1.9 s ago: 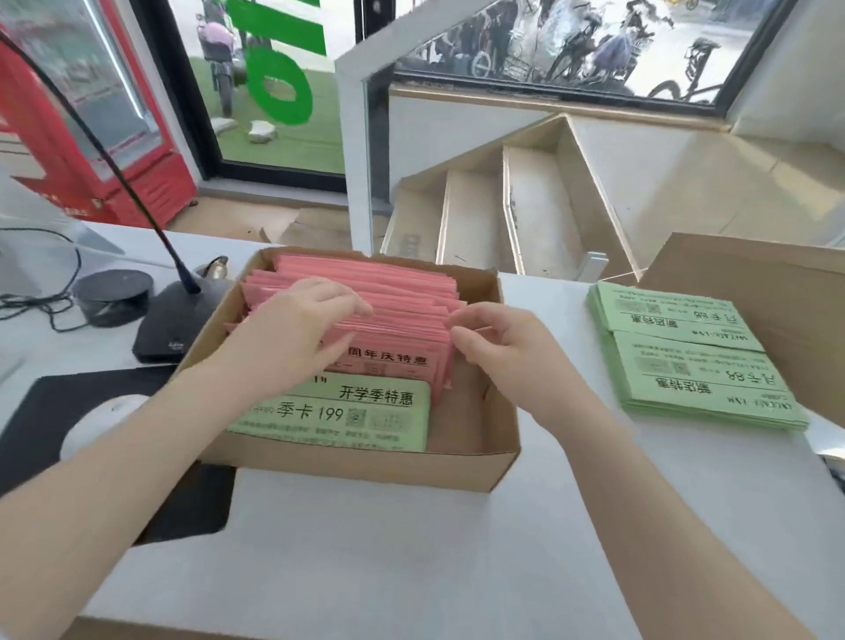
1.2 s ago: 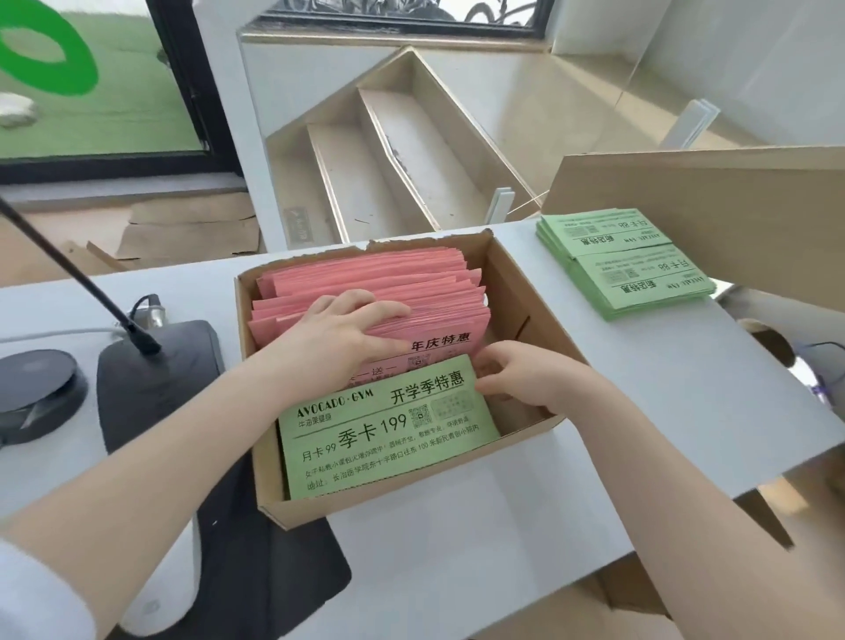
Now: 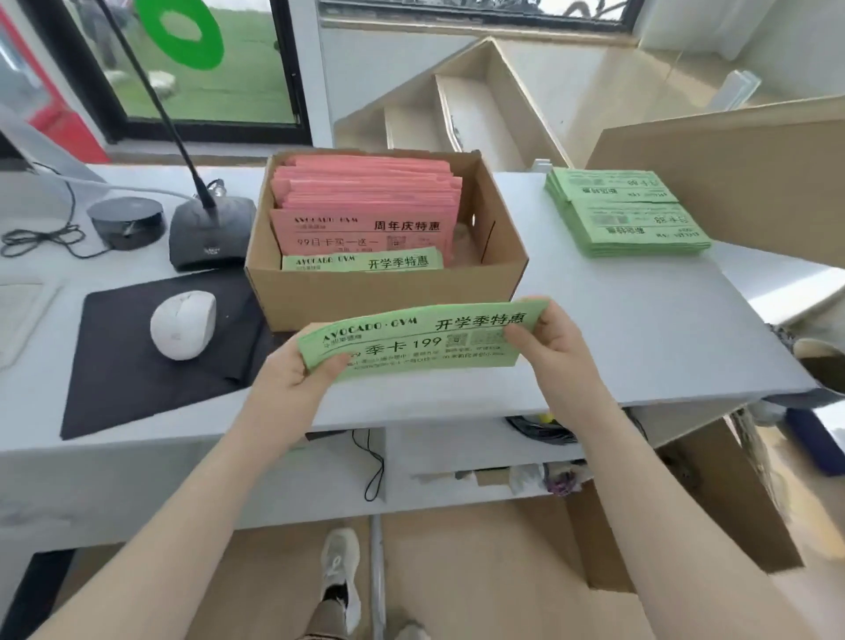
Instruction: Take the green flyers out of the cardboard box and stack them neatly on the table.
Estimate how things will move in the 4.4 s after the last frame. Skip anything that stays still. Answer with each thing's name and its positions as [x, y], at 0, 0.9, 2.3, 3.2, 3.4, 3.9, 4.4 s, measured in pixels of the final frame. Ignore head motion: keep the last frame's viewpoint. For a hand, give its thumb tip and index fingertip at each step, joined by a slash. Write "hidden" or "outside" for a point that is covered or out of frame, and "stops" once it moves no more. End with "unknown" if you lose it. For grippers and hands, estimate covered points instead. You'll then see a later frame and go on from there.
green 199 flyer bundle: [420, 340] [435, 319] [672, 225] [633, 180] [624, 178] [613, 182] [614, 184]
left hand: [350, 355]/[360, 337] [343, 300]/[363, 290] [614, 220]/[595, 221] [590, 163]/[582, 152] [586, 154]/[577, 146] [581, 175]/[580, 162] [629, 152]/[616, 134]
right hand: [507, 329]/[502, 317] [515, 316]/[548, 274] [715, 213]/[729, 206] [687, 188]/[690, 169] [680, 178]/[677, 167] [665, 188]/[656, 195] [640, 152]/[630, 149]

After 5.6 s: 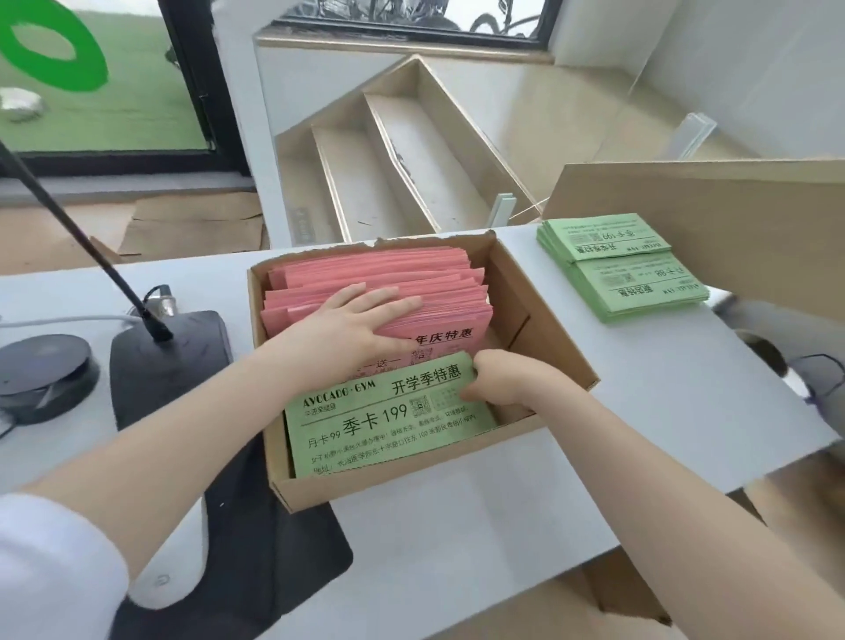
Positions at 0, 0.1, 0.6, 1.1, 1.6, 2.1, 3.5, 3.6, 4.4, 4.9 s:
green 199 flyer bundle: [389, 417] [390, 419] [399, 384] [517, 435] [503, 508] [501, 519] [658, 291] [653, 288] [623, 284] [624, 284]
left hand: [358, 341]/[430, 335] [356, 338]/[431, 334] [406, 367]/[386, 350] [456, 481]/[452, 437] [444, 583]/[438, 544] [442, 562]/[448, 528] [634, 300]/[636, 294] [626, 281]/[627, 275] [650, 297]/[572, 261] [634, 312]/[604, 266]
right hand: [460, 391]/[468, 387] [468, 392]/[475, 391] [481, 346]/[471, 330] [648, 417]/[659, 399] [592, 524]/[586, 498] [597, 506]/[605, 487] [715, 274]/[729, 266] [711, 276]/[726, 264] [690, 278]/[688, 262] [688, 286]/[690, 264]

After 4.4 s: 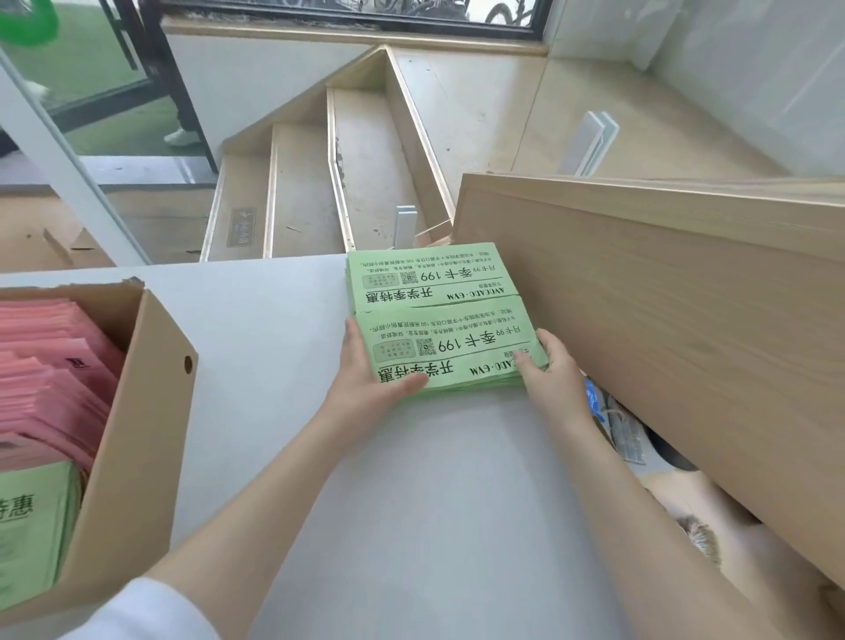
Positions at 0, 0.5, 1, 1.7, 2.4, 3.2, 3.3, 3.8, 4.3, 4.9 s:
green 365 flyer bundle: [26, 533] [26, 533] [26, 533] [26, 533] [26, 533] outside outside outside outside outside
left hand: [429, 378]/[348, 314] [414, 395]/[389, 323] [374, 255]/[368, 271] [396, 388]/[359, 329] [44, 456]/[100, 394] outside outside outside unknown
right hand: [517, 349]/[527, 322] [500, 363]/[520, 328] [496, 288]/[494, 296] [500, 356]/[509, 328] [168, 419]/[158, 410] outside/[39, 515] outside/[44, 507] outside outside outside

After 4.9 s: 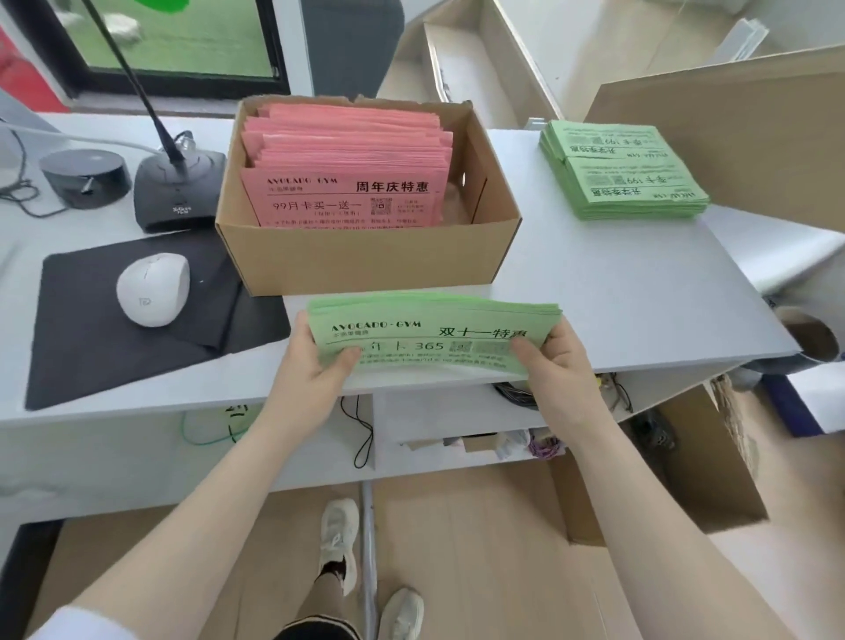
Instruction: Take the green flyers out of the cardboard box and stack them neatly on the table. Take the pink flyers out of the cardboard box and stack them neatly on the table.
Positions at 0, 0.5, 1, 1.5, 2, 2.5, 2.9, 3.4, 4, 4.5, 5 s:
green 365 flyer bundle: [433, 337] [469, 324] [520, 291] [637, 240] [647, 200] [625, 179] [620, 186] [625, 183] [639, 180] stops
small pink flyer bundle: [346, 199] [346, 199] [346, 199] [346, 199] [346, 199] [346, 199] [346, 199] [346, 199] [346, 199] [346, 199] [358, 235]
left hand: [358, 345]/[350, 306] [396, 302]/[400, 281] [494, 235]/[514, 219] [617, 245]/[627, 223] [608, 177]/[605, 177] [593, 159]/[598, 143] [589, 170]/[580, 162] [586, 178]/[582, 159] [605, 125]/[615, 104] [363, 167]/[362, 101] [319, 183]/[338, 178]
right hand: [510, 342]/[505, 313] [535, 317]/[568, 279] [533, 220]/[527, 205] [711, 183]/[715, 164] [720, 189]/[733, 169] [686, 179]/[694, 164] [681, 188]/[682, 174] [684, 192]/[685, 180] [610, 161]/[594, 161] [438, 148]/[431, 126] [423, 209]/[448, 220]

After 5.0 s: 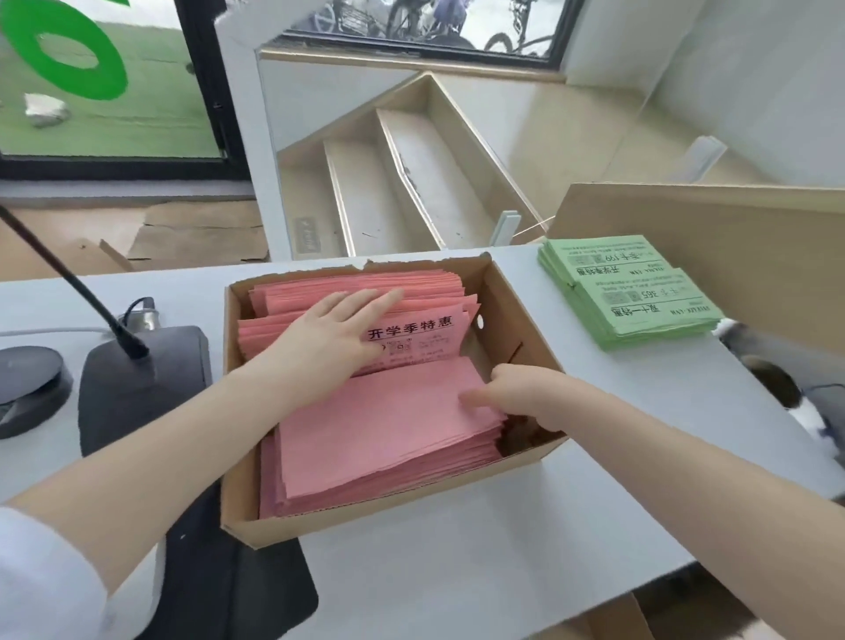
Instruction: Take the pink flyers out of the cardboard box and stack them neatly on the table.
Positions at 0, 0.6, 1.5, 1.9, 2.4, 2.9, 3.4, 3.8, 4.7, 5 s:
small pink flyer bundle: [383, 429] [382, 433] [370, 406] [376, 415] [390, 387] [369, 399] [374, 411] [372, 414] [371, 419] [372, 439]
thick pink flyer stack: [359, 313] [359, 313] [362, 318] [355, 319] [356, 319] [368, 321] [368, 325] [370, 334] [368, 326] [362, 326]
left hand: [329, 370]/[354, 365] [410, 393]/[408, 342] [359, 369]/[397, 335] [367, 359]/[372, 379] [407, 418]/[389, 368] [394, 366]/[371, 260] [378, 393]/[356, 266] [383, 395]/[354, 286] [365, 388]/[371, 265] [371, 409]/[366, 276]
right hand: [460, 391]/[488, 398] [449, 389]/[452, 396] [478, 409]/[478, 425] [460, 437]/[456, 434] [465, 367]/[452, 360] [413, 366]/[418, 266] [416, 387]/[401, 287] [417, 391]/[399, 286] [417, 376]/[383, 273] [417, 403]/[396, 284]

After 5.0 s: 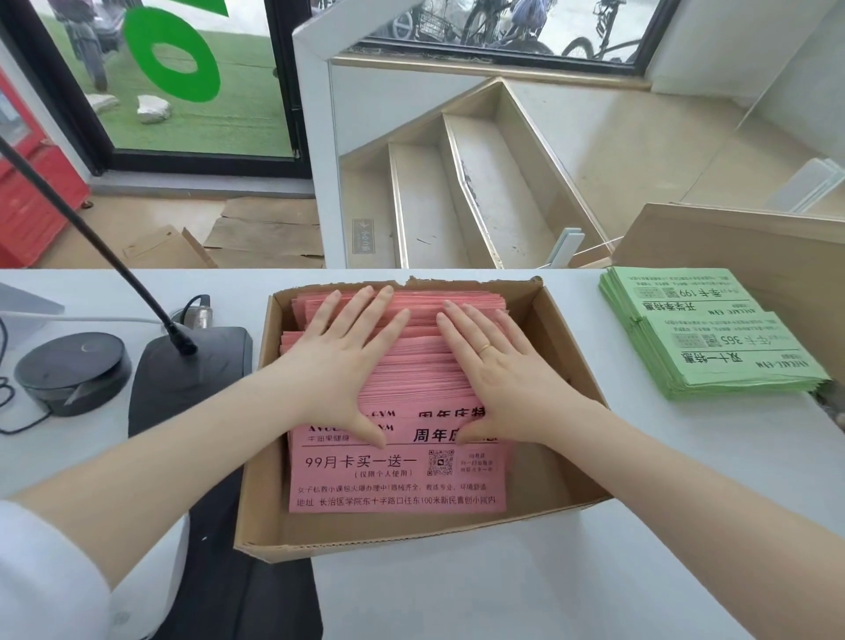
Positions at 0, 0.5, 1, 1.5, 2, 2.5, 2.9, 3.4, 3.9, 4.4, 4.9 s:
small pink flyer bundle: [399, 462] [396, 462] [405, 447] outside outside [623, 639] [671, 624] [807, 617] [842, 539] [792, 457] [781, 437]
left hand: [398, 437]/[408, 298] [382, 449]/[397, 388] [398, 413]/[377, 376] outside outside outside/[522, 637] outside/[592, 621] [783, 599]/[809, 552] [827, 520]/[794, 491] [746, 429]/[703, 405] [805, 486]/[697, 394]
right hand: [448, 436]/[438, 309] [429, 433]/[427, 381] [473, 398]/[476, 377] [655, 636]/[629, 580] outside/[692, 604] [700, 623]/[724, 610] [734, 628]/[719, 579] [804, 573]/[838, 480] outside outside [836, 443]/outside

